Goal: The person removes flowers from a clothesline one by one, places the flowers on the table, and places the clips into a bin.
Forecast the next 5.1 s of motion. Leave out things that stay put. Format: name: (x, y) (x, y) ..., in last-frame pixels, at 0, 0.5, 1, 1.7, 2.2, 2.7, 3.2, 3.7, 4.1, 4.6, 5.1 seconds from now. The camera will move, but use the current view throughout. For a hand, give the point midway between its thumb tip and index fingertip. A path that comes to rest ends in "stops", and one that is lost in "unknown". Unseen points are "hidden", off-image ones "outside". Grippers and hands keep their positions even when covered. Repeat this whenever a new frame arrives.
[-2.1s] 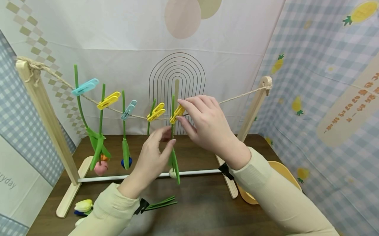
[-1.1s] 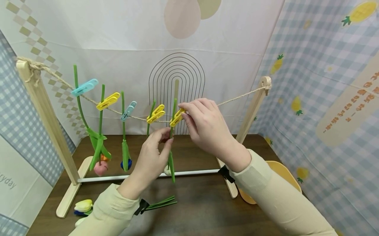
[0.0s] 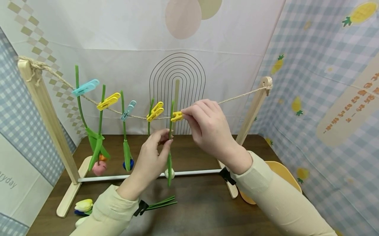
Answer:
white tulip: (171, 140) (169, 142) (166, 147) (167, 163) (152, 179) (141, 192) (131, 195) (119, 200) (116, 203) (115, 204) (111, 210)
yellow clothespin: (177, 117) (184, 117) (191, 125) (202, 144) (211, 152) (220, 162) (237, 167) (250, 172) (254, 176) (252, 178) (252, 179)
left hand: (173, 137) (173, 139) (170, 146) (169, 164) (166, 177) (160, 189) (157, 193) (149, 198) (146, 201) (145, 203) (145, 206)
right hand: (186, 114) (193, 115) (198, 125) (207, 146) (216, 153) (226, 163) (242, 168) (254, 173) (255, 176) (255, 178) (253, 179)

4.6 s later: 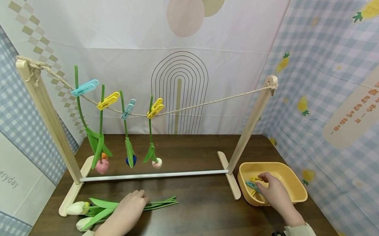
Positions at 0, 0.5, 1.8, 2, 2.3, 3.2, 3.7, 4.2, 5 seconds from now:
white tulip: (115, 206) (110, 213) (123, 213) stops
left hand: (146, 204) (146, 207) (158, 193) (158, 187) (157, 180) (157, 153) (156, 145) (155, 137) (154, 135)
right hand: (258, 180) (257, 181) (241, 170) (235, 166) (224, 160) (193, 135) (179, 121) (162, 107) (158, 107)

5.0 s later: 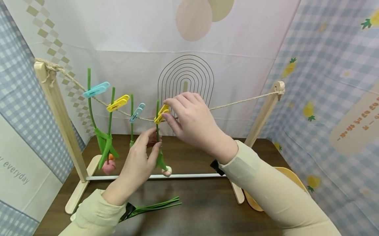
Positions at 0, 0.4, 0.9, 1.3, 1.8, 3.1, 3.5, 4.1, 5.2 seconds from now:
pale pink tulip: (158, 139) (158, 140) (158, 141) (157, 142) (156, 144) (153, 154) (155, 157) (149, 171) (131, 194)
yellow clothespin: (162, 115) (162, 117) (161, 120) (163, 115) (168, 119) (185, 143) (193, 151) (201, 159) (224, 174)
left hand: (161, 137) (161, 138) (162, 138) (161, 141) (160, 141) (157, 151) (159, 156) (159, 169) (154, 195)
right hand: (166, 109) (165, 113) (164, 120) (169, 117) (173, 119) (192, 146) (198, 154) (206, 161) (227, 177)

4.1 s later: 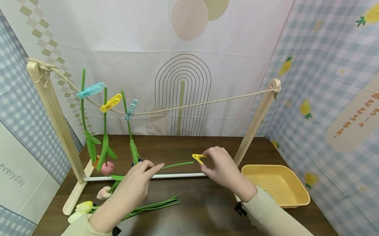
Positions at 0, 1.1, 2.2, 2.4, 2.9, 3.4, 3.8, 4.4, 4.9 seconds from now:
pale pink tulip: (145, 171) (128, 193) (125, 194) (125, 193) (123, 196) (123, 196) (127, 201) stops
yellow clothespin: (198, 158) (222, 173) (255, 180) (257, 183) (259, 187) (259, 189) hidden hidden hidden
left hand: (157, 169) (152, 196) (147, 205) (147, 206) (146, 207) (145, 207) (149, 202) (153, 196) (148, 181)
right hand: (204, 161) (225, 176) (258, 182) (259, 183) (260, 185) (261, 186) (260, 184) (247, 179) (225, 168)

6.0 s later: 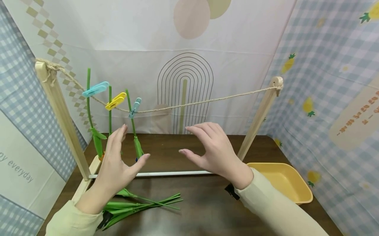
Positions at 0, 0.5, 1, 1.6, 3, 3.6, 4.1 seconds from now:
light blue clothespin: (135, 108) (135, 108) (135, 108) (135, 110) (134, 117) stops
left hand: (138, 141) (138, 129) (135, 123) (136, 124) (133, 126) (134, 127) (139, 130)
right hand: (185, 140) (163, 129) (149, 121) (138, 113) (139, 112) (141, 114) (142, 115)

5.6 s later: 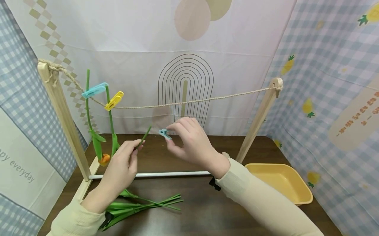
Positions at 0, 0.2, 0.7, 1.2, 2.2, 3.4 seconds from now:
blue tulip: (135, 149) (136, 153) (133, 167) (124, 177) (125, 193) (122, 198)
light blue clothespin: (165, 134) (170, 140) (182, 150) (195, 156) (225, 167) (247, 174)
left hand: (142, 146) (143, 150) (147, 163) (145, 179) (149, 198) (145, 202)
right hand: (170, 134) (176, 140) (187, 150) (199, 156) (229, 167) (251, 175)

